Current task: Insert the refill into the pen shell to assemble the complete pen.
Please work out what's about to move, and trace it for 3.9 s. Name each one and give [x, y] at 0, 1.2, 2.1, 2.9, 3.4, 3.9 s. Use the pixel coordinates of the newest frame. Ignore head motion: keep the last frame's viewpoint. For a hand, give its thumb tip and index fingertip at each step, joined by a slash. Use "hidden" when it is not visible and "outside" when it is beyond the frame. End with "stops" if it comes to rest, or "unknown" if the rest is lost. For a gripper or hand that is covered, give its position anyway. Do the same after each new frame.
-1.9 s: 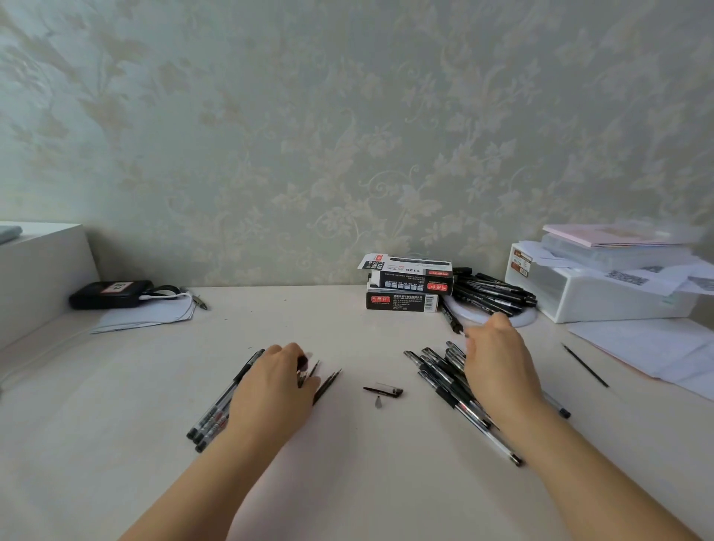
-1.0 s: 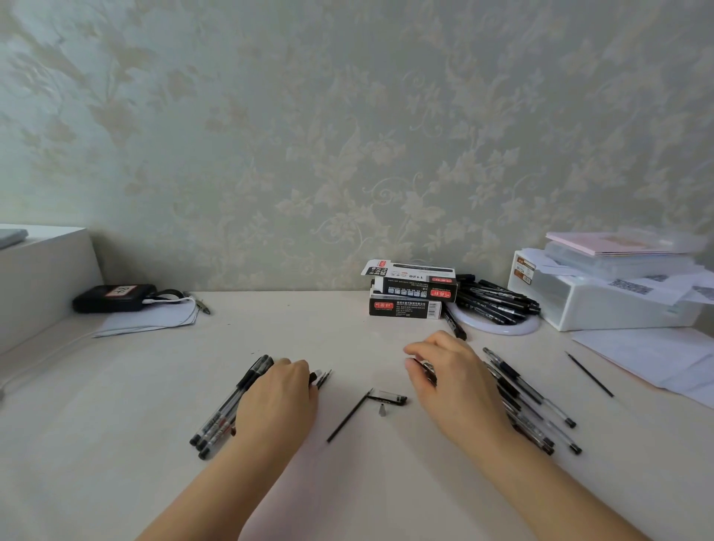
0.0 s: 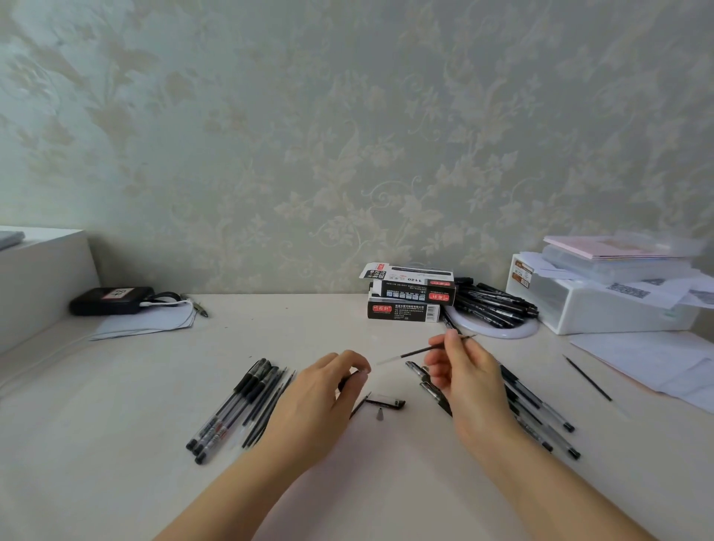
silver cone pen tip: [379, 415] [379, 415] [379, 415] [381, 380] stops
black ink refill: [424, 350] [412, 352] [372, 369] hidden hidden hidden
left hand: [365, 372]/[370, 373] [366, 375]/[371, 377] [366, 378]/[375, 371] [371, 389]/[380, 385] [371, 386]/[380, 382] [371, 389]/[376, 389]
right hand: [449, 329]/[427, 345] [436, 326]/[417, 344] [362, 396]/[368, 378] [383, 378]/[380, 377] [381, 379]/[381, 373] [377, 381]/[379, 384]

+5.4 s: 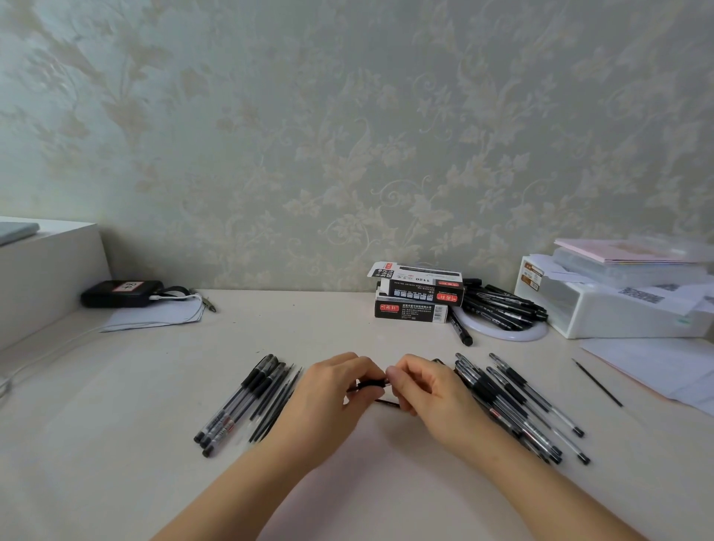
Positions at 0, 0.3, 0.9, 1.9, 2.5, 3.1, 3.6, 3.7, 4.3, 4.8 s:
clear pen barrel with black grip: [363, 385] [355, 380] [348, 383] [357, 384] [312, 357] [268, 366] [228, 397] stops
clear pen cap with black clip: [388, 404] [388, 404] [397, 374] [391, 379] [340, 341] [278, 359] [267, 362] stops
clear pen barrel with black grip: hidden hidden hidden hidden hidden hidden [432, 388] [429, 391] [388, 380] [355, 388]
clear pen cap with black clip: hidden hidden hidden hidden hidden hidden [424, 386] [421, 388] [401, 365] [388, 373]
left hand: [381, 386]/[387, 385] [373, 381]/[378, 377] [365, 380]/[377, 372] [376, 389]/[375, 389] [329, 350]/[326, 347] [260, 367]/[265, 356] [329, 365]/[332, 367] [345, 374]/[352, 376] [394, 382]/[392, 380] [375, 377]/[369, 390]
right hand: [386, 369]/[396, 396] [393, 361]/[390, 385] [392, 376]/[388, 374] [381, 386]/[378, 380] [386, 367]/[388, 349] [430, 374]/[437, 374] [420, 377]/[430, 381] [415, 378]/[426, 382] [394, 360]/[388, 375] [378, 375]/[378, 382]

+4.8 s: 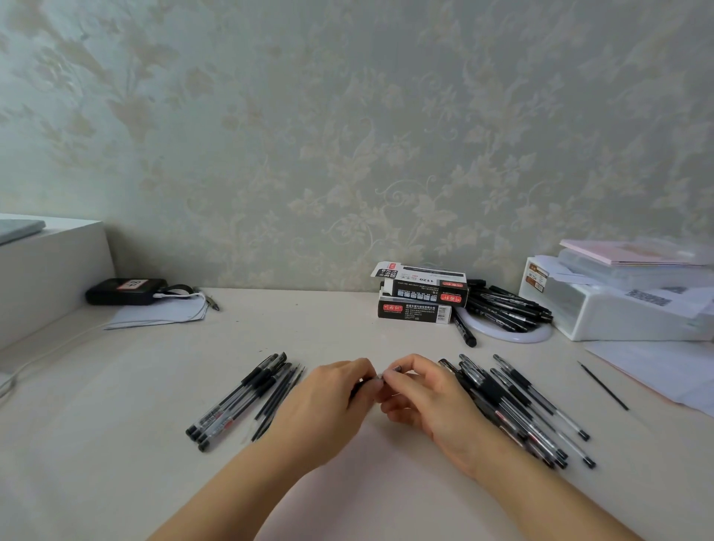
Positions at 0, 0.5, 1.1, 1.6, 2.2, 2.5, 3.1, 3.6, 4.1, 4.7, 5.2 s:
clear pen barrel with black grip: [358, 388] [361, 384] [349, 367] [357, 377] [370, 377] [371, 376] [371, 375] [371, 373] [371, 369] [365, 369] [381, 367]
clear pen cap with black clip: [392, 374] [395, 372] [400, 384] [399, 391] stops
silver cone pen tip: hidden hidden [368, 358] [380, 371] [387, 378] [390, 379] [390, 374] [389, 373] [407, 360] [400, 385] [394, 406]
thin pen refill: hidden hidden hidden hidden hidden hidden hidden hidden [389, 363] [381, 363] [404, 355]
left hand: [378, 377]/[372, 391] [385, 374]/[377, 382] [355, 365]/[352, 365] [369, 375]/[367, 371] [374, 374]/[378, 378] [375, 375]/[380, 379] [374, 373]/[378, 377] [376, 374]/[380, 375] [365, 367]/[391, 356] [357, 365]/[380, 357] [374, 367]/[400, 351]
right hand: [382, 375]/[382, 383] [386, 371]/[389, 380] [405, 392]/[405, 385] [389, 370]/[388, 374] [387, 379]/[387, 375] [388, 369]/[387, 382] [385, 376]/[385, 364] [387, 367]/[388, 368] [405, 359]/[404, 359] [392, 400]/[381, 398] [396, 359]/[387, 361]

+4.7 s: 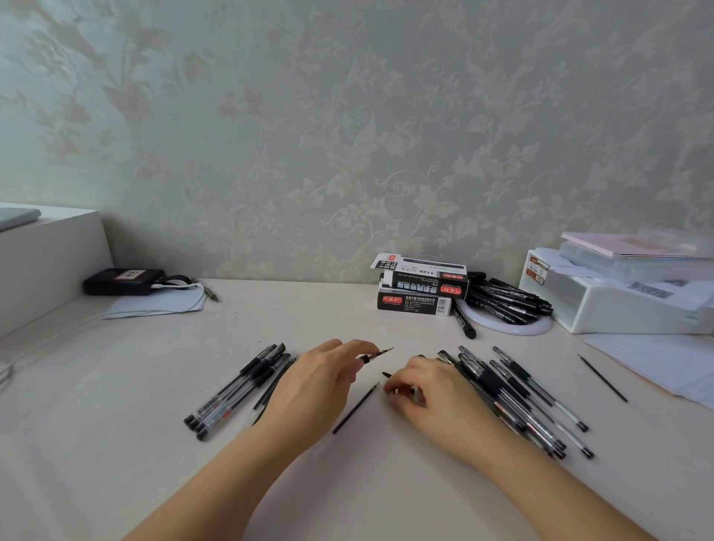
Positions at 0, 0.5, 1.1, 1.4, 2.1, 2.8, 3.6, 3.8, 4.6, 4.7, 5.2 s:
black ink refill: [355, 409] [355, 409] [367, 396] [372, 390] [388, 363] [423, 341] [422, 340] [417, 341] [384, 359] [387, 361] hidden
clear pen barrel with black grip: [364, 359] [380, 357] [353, 368] [349, 377] [364, 355] [353, 364] [349, 366] [351, 369] [372, 363] [373, 366] [366, 373]
silver cone pen tip: [399, 375] [393, 396] [393, 396] [393, 396] [393, 396] [393, 396] [393, 396] [393, 396] [391, 391] [397, 363] [391, 370]
thin pen refill: [380, 354] [404, 345] [475, 342] hidden hidden hidden hidden hidden hidden hidden hidden
left hand: [356, 356]/[380, 347] [374, 357]/[399, 342] [376, 378]/[362, 375] [360, 390]/[352, 389] [378, 358]/[366, 364] [373, 355]/[375, 358] [370, 357]/[374, 361] [373, 357]/[381, 358] [370, 363]/[392, 352] [372, 365]/[392, 354] [377, 371]/[394, 362]
right hand: [391, 391]/[380, 388] [395, 350]/[386, 352] [481, 342]/[480, 351] [493, 354]/[486, 373] [385, 364]/[379, 367] [453, 325]/[441, 333] [451, 319]/[439, 331] [442, 321]/[433, 334] [389, 388]/[388, 390] [396, 368]/[395, 371] [391, 370]/[392, 364]

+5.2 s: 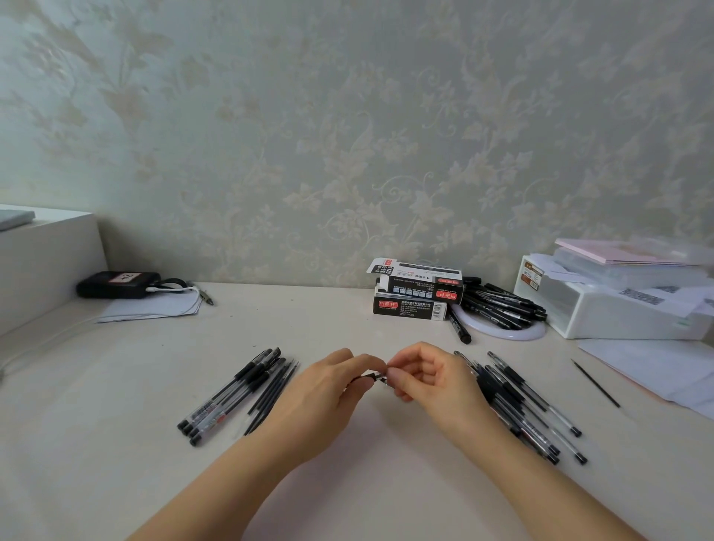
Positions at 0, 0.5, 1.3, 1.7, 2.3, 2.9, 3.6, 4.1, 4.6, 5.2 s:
clear pen cap with black clip: [382, 379] hidden hidden hidden hidden [395, 379] [397, 358] [394, 362] [395, 364] [389, 372]
silver cone pen tip: [386, 375] [387, 381] [388, 381] [388, 381] [386, 370] [376, 367] [374, 366] [374, 370] [377, 371] hidden
left hand: [372, 376]/[389, 367] [381, 385]/[384, 381] [381, 385]/[385, 379] [382, 385]/[386, 381] [378, 376]/[383, 369] [363, 373]/[375, 363] [361, 371]/[381, 358] [363, 375]/[381, 362] [366, 375]/[383, 364] [368, 377]/[373, 379]
right hand: [387, 375]/[388, 369] [385, 363]/[389, 395] [386, 360]/[391, 398] [386, 362]/[391, 397] [388, 355]/[385, 385] [395, 381]/[396, 379] [403, 359]/[392, 355] [399, 357]/[389, 360] [398, 361]/[388, 362] [384, 368]/[380, 371]

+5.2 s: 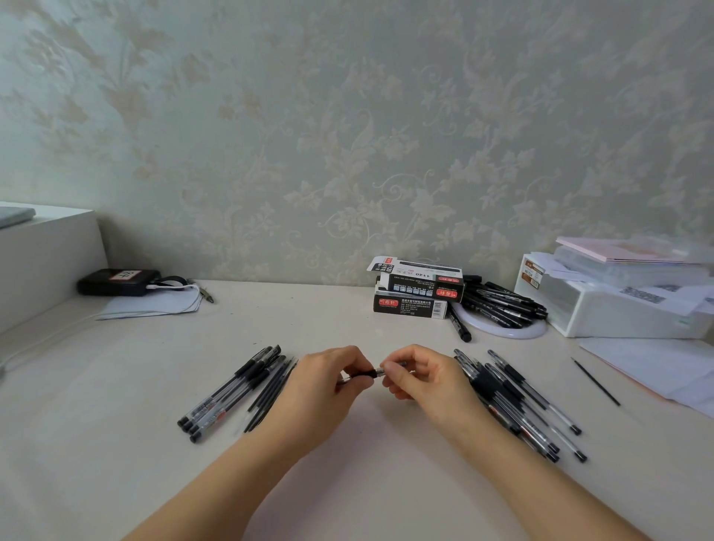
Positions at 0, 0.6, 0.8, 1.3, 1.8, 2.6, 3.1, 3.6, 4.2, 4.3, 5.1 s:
clear pen barrel with black grip: [363, 375] [361, 371] [363, 369] [245, 347] [252, 352] [218, 383] stops
clear pen cap with black clip: [389, 369] [387, 367] [388, 364] [261, 335] [260, 348] stops
clear pen barrel with black grip: hidden hidden hidden hidden [449, 379] [415, 378] [372, 373] [353, 377] [338, 355] [341, 358] [359, 375]
clear pen cap with black clip: hidden hidden hidden hidden [437, 368] [394, 322] [391, 362] [378, 364] [389, 370] [385, 378] [378, 397]
left hand: [368, 375]/[373, 376] [368, 371]/[373, 374] [369, 370]/[374, 371] [241, 341]/[246, 340] [245, 342]/[244, 346] [358, 354]/[359, 365] [367, 372]/[372, 372] [376, 366]/[349, 393] [351, 349]/[330, 356] [347, 355]/[334, 360] [371, 370]/[367, 377]
right hand: [384, 366]/[380, 368] [382, 364]/[378, 366] [381, 360]/[378, 362] [397, 364]/[395, 360] [428, 365]/[441, 361] [400, 341]/[404, 356] [397, 348]/[396, 358] [380, 363]/[380, 370] [394, 368]/[395, 369] [389, 381]/[389, 378] [378, 374]/[375, 382]

